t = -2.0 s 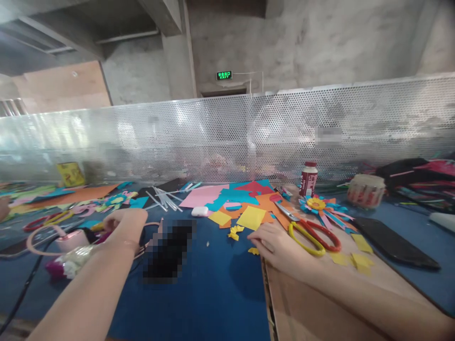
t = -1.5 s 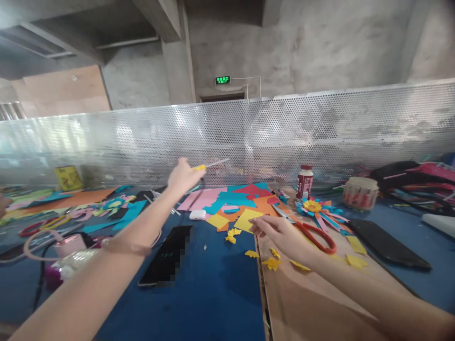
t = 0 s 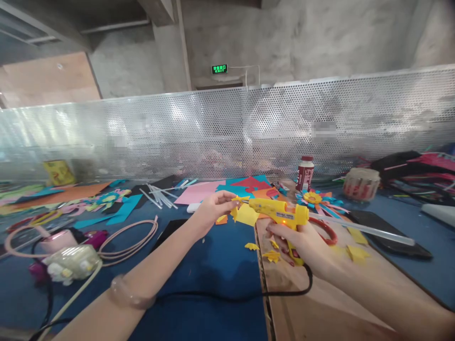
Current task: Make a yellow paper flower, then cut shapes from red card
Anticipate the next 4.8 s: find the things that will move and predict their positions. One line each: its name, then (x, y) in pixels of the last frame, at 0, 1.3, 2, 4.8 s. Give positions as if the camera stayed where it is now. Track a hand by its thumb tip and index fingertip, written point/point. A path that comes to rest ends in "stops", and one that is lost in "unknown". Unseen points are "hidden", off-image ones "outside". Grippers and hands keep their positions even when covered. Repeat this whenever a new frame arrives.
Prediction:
yellow hot glue gun: (283, 214) (284, 216) (286, 220) (92, 220)
yellow paper flower: (235, 208) (237, 206) (236, 205) (214, 179)
left hand: (239, 205)/(236, 199) (241, 203)/(235, 200) (240, 202)/(235, 198) (222, 180)/(219, 178)

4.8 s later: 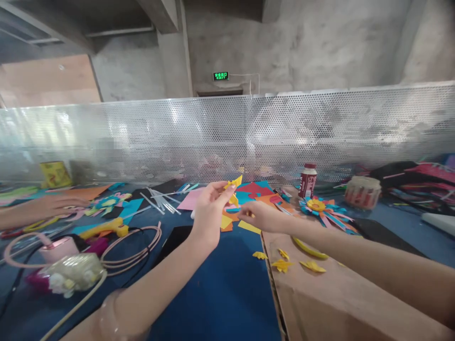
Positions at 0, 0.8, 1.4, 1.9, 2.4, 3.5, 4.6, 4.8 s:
yellow paper flower: (233, 188) (253, 233) (258, 257) (269, 252) (273, 245) (266, 225) (271, 226) (271, 226)
folded yellow paper petal: (260, 256) (264, 242) (269, 250) hidden hidden hidden hidden hidden
left hand: (235, 188)/(231, 185) (259, 223)/(258, 222) (264, 249)/(264, 246) (271, 254)/(271, 248) (273, 250)/(271, 244) (268, 225)/(263, 221) (271, 226)/(267, 223) (270, 227)/(266, 224)

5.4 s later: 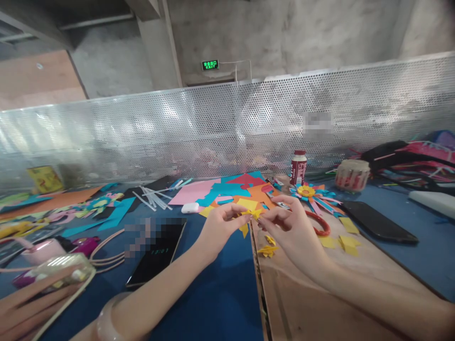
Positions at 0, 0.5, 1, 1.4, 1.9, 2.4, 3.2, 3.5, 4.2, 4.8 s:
yellow paper flower: (251, 216) (250, 216) (250, 218) (250, 218) (252, 219) (255, 220) (256, 218) (256, 218) (257, 219) (255, 225)
left hand: (251, 217)/(248, 213) (250, 217)/(247, 213) (251, 218)/(249, 214) (251, 218)/(249, 215) (251, 220)/(249, 217) (253, 220)/(250, 217) (256, 223)/(255, 223) stops
right hand: (263, 217)/(272, 204) (260, 219)/(265, 208) (261, 221)/(262, 223) (261, 219)/(261, 225) (257, 222)/(258, 218) (261, 219)/(259, 221) (262, 219)/(260, 217) (260, 219)/(261, 222) (257, 225)/(261, 224) (257, 224)/(263, 228)

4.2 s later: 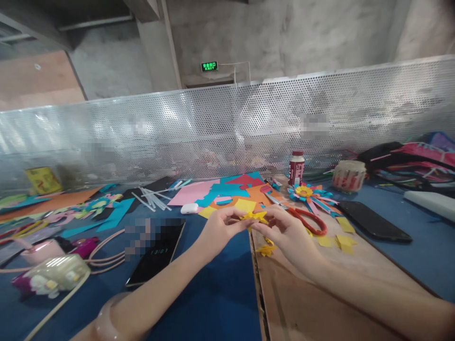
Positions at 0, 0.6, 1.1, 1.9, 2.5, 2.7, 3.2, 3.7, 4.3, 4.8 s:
yellow paper flower: (255, 219) (253, 225) (252, 229) (253, 234) (248, 228) (249, 228) (250, 229) (252, 237) (253, 233) (250, 229)
left hand: (253, 223)/(251, 220) (253, 225)/(250, 223) (255, 227)/(252, 225) (254, 230)/(253, 227) (248, 219)/(247, 222) (248, 220)/(247, 224) (249, 222)/(248, 225) (255, 230)/(254, 232) (255, 229)/(252, 229) (248, 221)/(247, 224)
right hand: (255, 225)/(259, 223) (254, 223)/(261, 228) (257, 222)/(257, 228) (260, 227)/(257, 235) (268, 243)/(270, 237) (270, 243)/(275, 240) (271, 235)/(279, 243) unknown

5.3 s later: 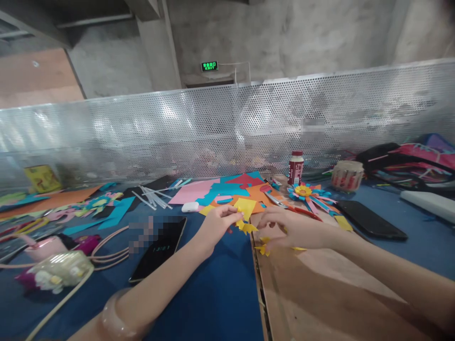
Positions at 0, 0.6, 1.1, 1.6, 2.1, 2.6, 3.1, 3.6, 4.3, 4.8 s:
yellow paper flower: (245, 224) (246, 224) (246, 228) (253, 234) (254, 234) (252, 226) (252, 228) stops
folded yellow paper petal: (263, 249) (263, 248) (258, 233) (259, 227) (259, 226) hidden hidden hidden hidden hidden
left hand: (244, 214)/(243, 217) (244, 214)/(244, 217) (246, 218)/(246, 221) (256, 229)/(255, 230) (257, 228)/(255, 229) (250, 219)/(248, 222) (251, 221)/(250, 223) stops
right hand: (266, 244)/(260, 235) (269, 247)/(261, 251) (269, 232)/(264, 240) (261, 221)/(258, 231) (261, 225)/(256, 228) (263, 215)/(263, 224) (260, 219)/(256, 227) (260, 219)/(257, 228) stops

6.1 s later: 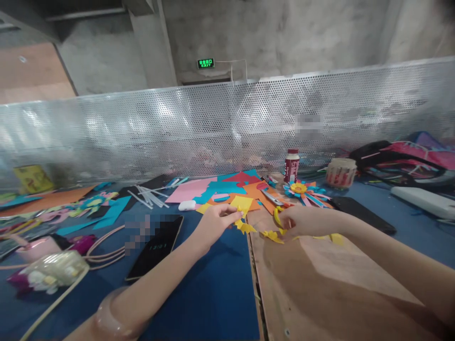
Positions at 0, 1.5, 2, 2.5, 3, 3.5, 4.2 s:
yellow paper flower: (244, 224) (249, 234) (247, 232) (248, 231) (247, 230) (247, 227) (251, 217)
left hand: (243, 214)/(243, 217) (246, 222)/(251, 224) (248, 218)/(252, 220) (249, 220)/(251, 214) (249, 222)/(253, 216) (248, 218)/(253, 214) (248, 219)/(255, 211)
right hand: (283, 240)/(289, 233) (256, 228)/(254, 207) (256, 227)/(254, 203) (256, 226)/(255, 202) (256, 226)/(255, 202) (256, 225)/(256, 200) (264, 216)/(264, 193)

